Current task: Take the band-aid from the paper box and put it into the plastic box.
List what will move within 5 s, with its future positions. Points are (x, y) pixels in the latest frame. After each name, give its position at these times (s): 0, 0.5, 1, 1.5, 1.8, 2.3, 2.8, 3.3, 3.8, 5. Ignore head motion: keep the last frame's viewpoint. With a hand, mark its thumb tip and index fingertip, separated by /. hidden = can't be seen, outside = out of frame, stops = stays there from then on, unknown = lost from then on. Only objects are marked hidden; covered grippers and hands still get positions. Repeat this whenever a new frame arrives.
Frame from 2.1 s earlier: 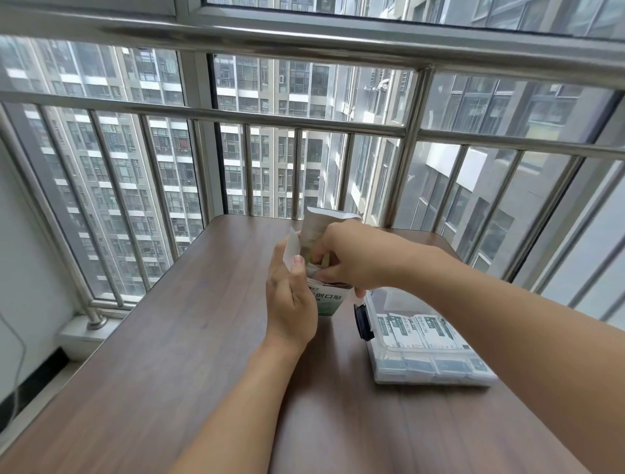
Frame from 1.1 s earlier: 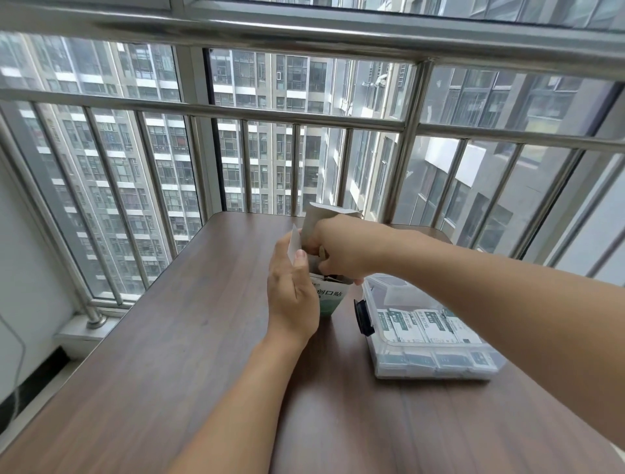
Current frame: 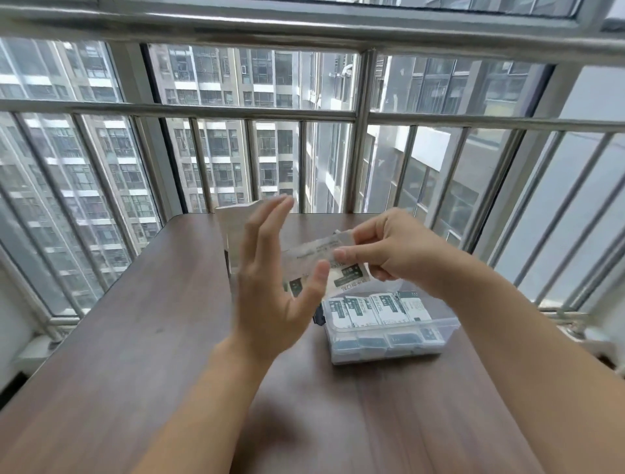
bunch of wrapped band-aids: (325, 265) (309, 260) (309, 254) (309, 247) (306, 249) (306, 251) (299, 260) (303, 257) (351, 247) (347, 311)
left hand: (320, 249)/(289, 201) (317, 247)/(312, 234) (297, 241)/(317, 244) (308, 242)/(310, 241) (306, 238)/(319, 237) (318, 240)/(337, 241) (313, 265)/(323, 263) (326, 272)/(320, 270) (310, 235)/(312, 238) (332, 282)/(326, 259)
right hand: (336, 259)/(339, 264) (303, 240)/(300, 227) (311, 237)/(299, 214) (316, 222)/(307, 198) (309, 231)/(300, 202) (300, 233)/(296, 210) (280, 229)/(265, 232) (294, 255)/(289, 250) (357, 237)/(349, 234) (335, 309)/(334, 294)

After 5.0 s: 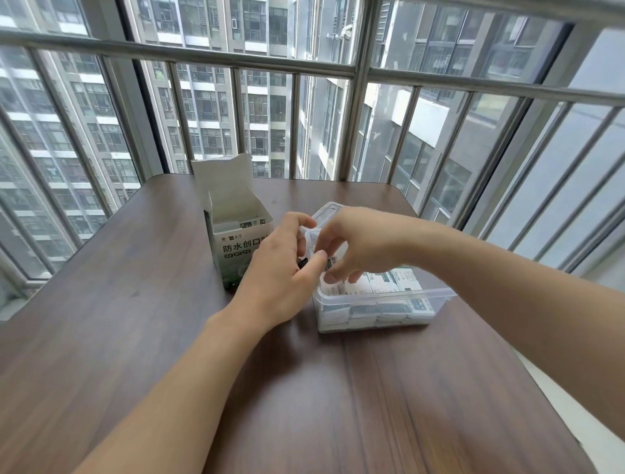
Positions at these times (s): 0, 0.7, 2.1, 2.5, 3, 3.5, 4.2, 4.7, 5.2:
bunch of wrapped band-aids: (337, 281) (337, 275) (363, 274) (363, 252) (340, 276) (365, 250) (403, 278) (389, 281) (374, 282)
left hand: (322, 249)/(317, 225) (322, 246)/(317, 224) (323, 248)/(332, 252) (315, 238)/(324, 230) (313, 238)/(321, 229) (315, 238)/(326, 232) (349, 262)/(347, 287) (352, 259)/(338, 291) (348, 255)/(336, 288)
right hand: (324, 278)/(324, 263) (333, 273)/(318, 250) (356, 268)/(346, 250) (356, 235)/(349, 232) (333, 263)/(327, 251) (355, 222)/(352, 226) (383, 258)/(380, 254) (380, 288)/(366, 261) (372, 285)/(352, 259)

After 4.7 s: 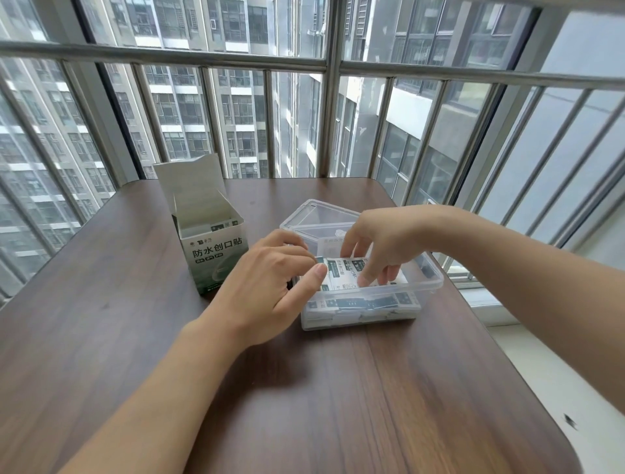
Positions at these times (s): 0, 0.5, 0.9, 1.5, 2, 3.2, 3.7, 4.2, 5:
green and white paper box: (212, 247) (212, 247) (212, 247) (212, 247) (212, 247) (179, 212) (205, 218) (215, 221) (196, 218)
bunch of wrapped band-aids: (359, 277) (344, 278) (350, 277) (340, 279) stops
left hand: (322, 256)/(314, 290) (317, 252)/(312, 286) (331, 264)/(334, 286) (329, 264)/(333, 276) (328, 266)/(332, 277) (222, 234)/(177, 190) (241, 241)/(215, 189) (233, 240)/(219, 194) (204, 230)/(192, 187)
right hand: (359, 283)/(345, 257) (350, 281)/(330, 256) (356, 279)/(342, 254) (391, 269)/(363, 244) (380, 284)/(368, 264) (207, 233)/(203, 217) (229, 259)/(242, 245) (253, 256)/(250, 253) (225, 228)/(220, 229)

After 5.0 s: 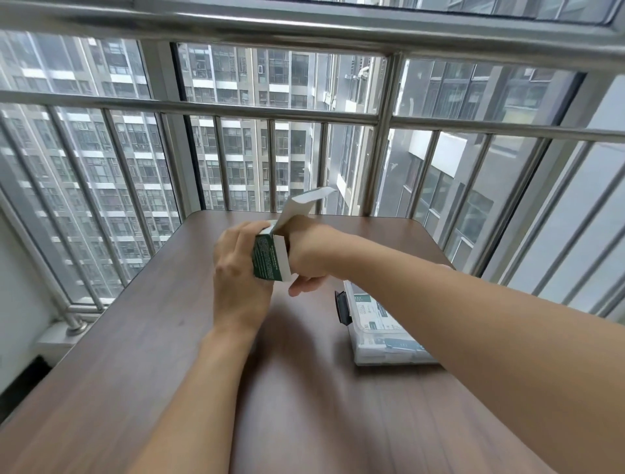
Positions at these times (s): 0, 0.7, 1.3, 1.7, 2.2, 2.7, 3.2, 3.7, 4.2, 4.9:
green and white paper box: (270, 253) (278, 256) (279, 254) (275, 252) (259, 244) (278, 267) (290, 269) stops
bunch of wrapped band-aids: hidden hidden hidden hidden (317, 231) (356, 244) (370, 233) (383, 267) (398, 293) (425, 306)
left hand: (270, 262)/(268, 226) (273, 268)/(278, 232) (270, 264)/(270, 226) (269, 260)/(265, 223) (291, 266)/(254, 227) (291, 294)/(263, 243) (298, 187)/(266, 191) (417, 267)/(424, 261) (437, 285)/(440, 288) (439, 316)/(448, 340)
right hand: (291, 262)/(290, 264) (295, 265)/(286, 277) (288, 272)/(282, 274) (296, 259)/(282, 264) (336, 261)/(322, 240) (372, 278)/(364, 251) (369, 267)/(376, 238) (379, 318)/(383, 300) (444, 313)/(467, 238) (433, 276)/(428, 289)

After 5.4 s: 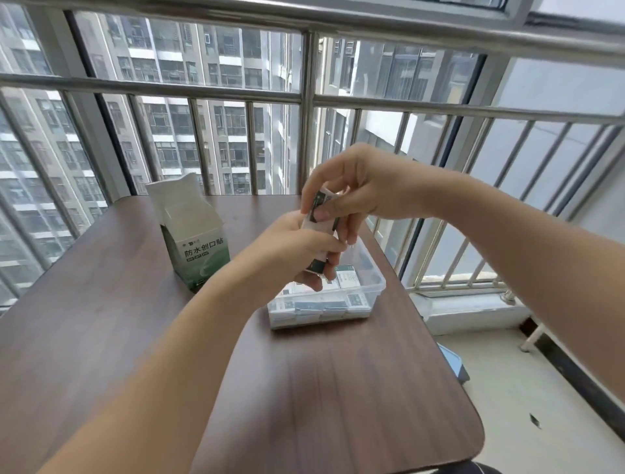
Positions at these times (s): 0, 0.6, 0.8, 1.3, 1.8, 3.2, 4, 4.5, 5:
bunch of wrapped band-aids: (320, 233) (352, 266) (354, 271) (351, 277) (351, 277) (356, 273) (358, 272) (354, 261) (330, 271)
left hand: (339, 250)/(341, 241) (308, 274)/(303, 285) (309, 283)/(297, 303) (309, 280)/(295, 307) (310, 282)/(297, 308) stops
right hand: (320, 215)/(308, 212) (351, 253)/(341, 256) (351, 262)/(334, 261) (354, 278)/(326, 255) (354, 277)/(334, 262) (355, 262)/(345, 261) (356, 265)/(340, 255) (355, 252)/(352, 252) (331, 264)/(326, 263)

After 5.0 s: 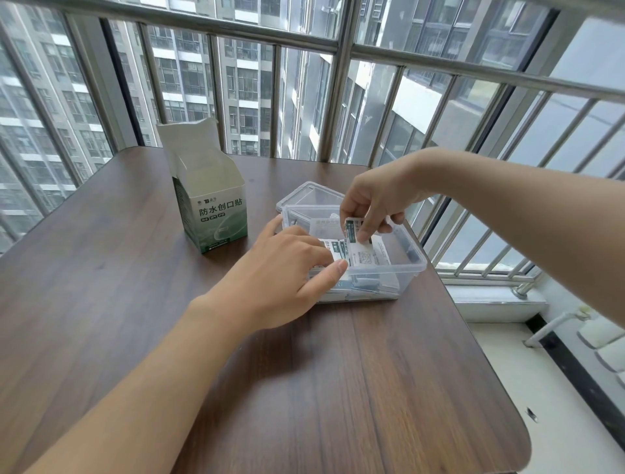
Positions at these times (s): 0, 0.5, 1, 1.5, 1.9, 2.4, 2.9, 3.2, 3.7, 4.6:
bunch of wrapped band-aids: (359, 247) (363, 252) (362, 254) (372, 250) (364, 222) (334, 250) (345, 252) (343, 247) (311, 254) (356, 258)
left hand: (345, 257)/(327, 281) (345, 254)/(325, 279) (343, 254)/(322, 282) (344, 257)/(321, 284) (337, 243)/(326, 267) (307, 238)/(307, 262) (322, 249)/(321, 269) (323, 248)/(323, 268) (285, 224)/(297, 215) (359, 266)/(341, 265)
right hand: (362, 239)/(355, 238) (372, 249)/(351, 224) (367, 248)/(351, 230) (370, 245)/(355, 232) (370, 203)/(360, 202) (334, 244)/(325, 235) (346, 246)/(331, 221) (343, 228)/(335, 221) (302, 234)/(296, 226) (352, 263)/(344, 239)

